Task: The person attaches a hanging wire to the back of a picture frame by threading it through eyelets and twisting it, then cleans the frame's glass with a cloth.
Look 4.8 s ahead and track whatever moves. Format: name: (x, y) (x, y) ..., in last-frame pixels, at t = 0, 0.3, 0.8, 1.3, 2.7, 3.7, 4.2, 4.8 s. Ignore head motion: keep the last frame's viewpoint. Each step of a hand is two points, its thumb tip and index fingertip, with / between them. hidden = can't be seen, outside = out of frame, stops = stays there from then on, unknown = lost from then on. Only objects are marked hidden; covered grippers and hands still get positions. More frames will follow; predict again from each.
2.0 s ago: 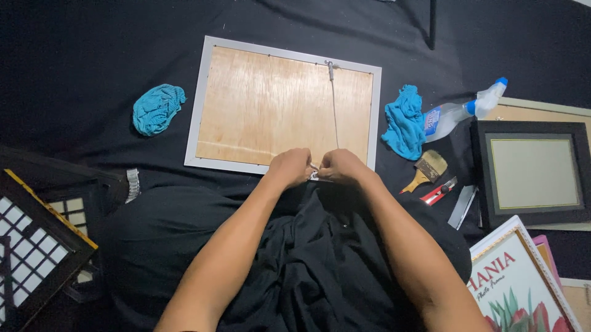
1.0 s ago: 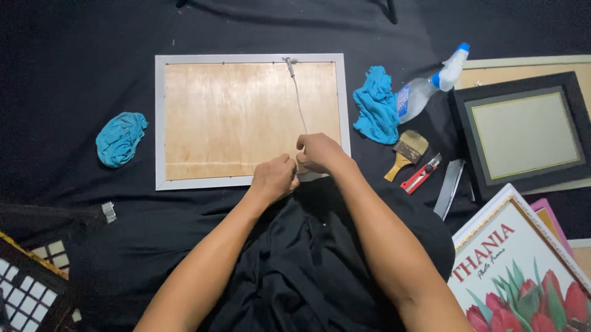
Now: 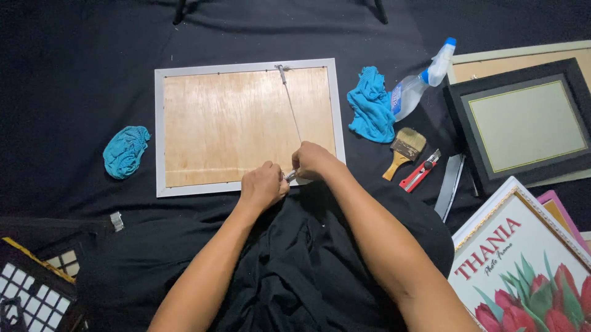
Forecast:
left hand: (282, 182)/(276, 180) (283, 185)/(279, 185) (283, 183)/(277, 183) (285, 184)/(277, 181) (277, 165)/(277, 170) (286, 178)/(281, 178) (282, 172)/(275, 174) (284, 177)/(285, 174)
right hand: (300, 175)/(297, 173) (301, 175)/(297, 173) (304, 173)/(296, 173) (303, 173)/(297, 173) (302, 171)/(297, 169) (293, 166)/(291, 164) (294, 158)/(294, 160) (290, 153)/(294, 156)

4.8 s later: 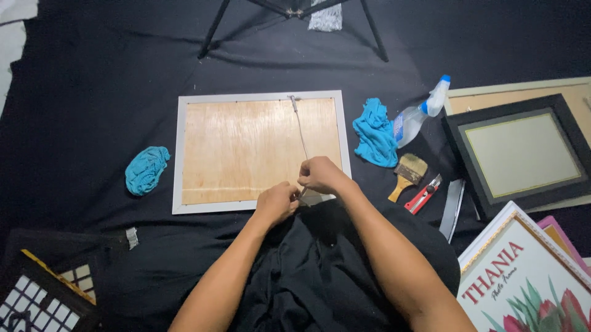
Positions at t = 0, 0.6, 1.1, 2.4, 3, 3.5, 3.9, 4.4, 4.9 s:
thin gray hanging wire: (305, 150) (299, 152) (295, 158) (294, 157) (296, 156) stops
right hand: (301, 178)/(305, 181) (293, 177)/(300, 183) (297, 199)/(297, 194) (301, 183)/(306, 186) (303, 180)/(307, 185) (296, 178)/(306, 184) (304, 177)/(310, 182) (305, 171)/(309, 177) (304, 169)/(308, 177)

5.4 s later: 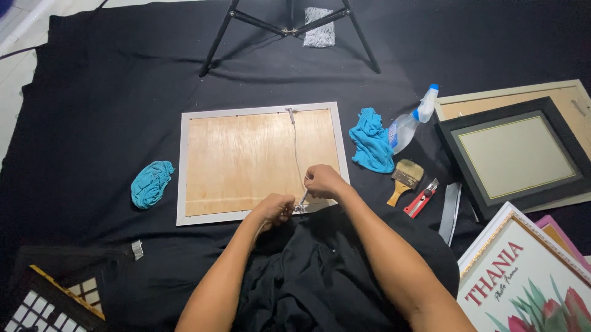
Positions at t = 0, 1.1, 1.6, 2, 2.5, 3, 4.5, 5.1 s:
left hand: (296, 204)/(292, 212) (299, 206)/(296, 203) (294, 203)/(294, 211) (302, 205)/(294, 203) (302, 206)/(295, 206) (299, 207)/(294, 205) (297, 200)/(292, 204) (262, 168)/(254, 156)
right hand: (307, 182)/(310, 188) (308, 183)/(307, 187) (305, 182)/(308, 187) (305, 181)/(307, 186) (301, 183)/(302, 187) (297, 183)/(303, 186) (300, 192)/(302, 187) (304, 192)/(302, 190)

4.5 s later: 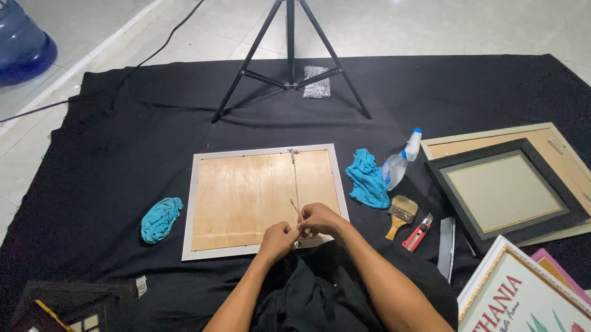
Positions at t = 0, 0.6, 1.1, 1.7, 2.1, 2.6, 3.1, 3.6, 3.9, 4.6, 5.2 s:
left hand: (297, 237)/(292, 241) (264, 205)/(257, 194) (299, 241)/(294, 240) (290, 227)/(293, 229) (301, 236)/(296, 234) (287, 219)/(288, 223) (298, 238)/(296, 239) (296, 238)/(294, 237) (300, 241)/(293, 245) (292, 229)/(287, 223) (296, 241)/(292, 242)

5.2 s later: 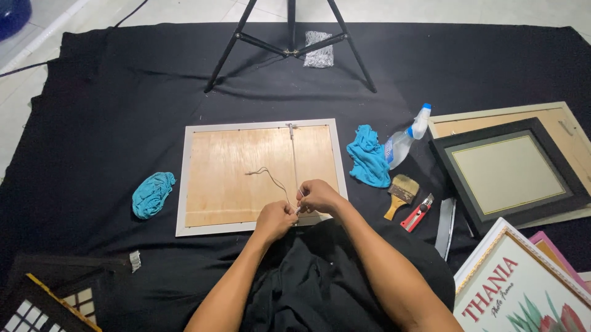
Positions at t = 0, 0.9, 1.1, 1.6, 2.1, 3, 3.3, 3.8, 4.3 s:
left hand: (294, 218)/(290, 219) (290, 206)/(287, 204) (300, 216)/(295, 215) (287, 201)/(287, 208) (304, 215)/(297, 213) (289, 203)/(290, 208) (245, 164)/(252, 154) (304, 204)/(270, 195) (303, 215)/(298, 213)

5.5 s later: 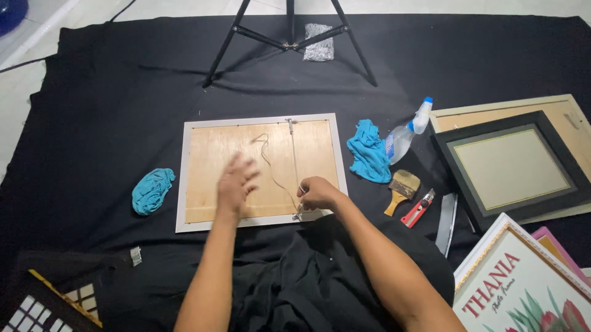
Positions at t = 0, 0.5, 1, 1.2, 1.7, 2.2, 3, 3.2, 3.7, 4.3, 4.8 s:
thin gray hanging wire: (296, 185) (294, 186) (293, 192) (291, 198) (291, 196) (299, 197) (298, 188) (298, 188) (297, 188) (299, 191) (295, 184)
left hand: (244, 170)/(236, 154) (306, 212)/(305, 206) (299, 213)/(299, 201) (302, 218)/(295, 209) (291, 203)/(295, 202) (282, 185)/(289, 193) (298, 204)/(298, 203) (298, 201)/(298, 202) (303, 207)/(305, 205) (289, 185)/(290, 187) (299, 194)/(302, 199)
right hand: (304, 203)/(301, 199) (307, 202)/(298, 191) (308, 218)/(312, 218) (307, 228)/(323, 229) (302, 213)/(308, 206) (292, 213)/(295, 213) (300, 212)/(295, 199) (314, 196)/(314, 189) (304, 188)/(294, 166) (299, 195)/(300, 197) (296, 199)/(297, 201)

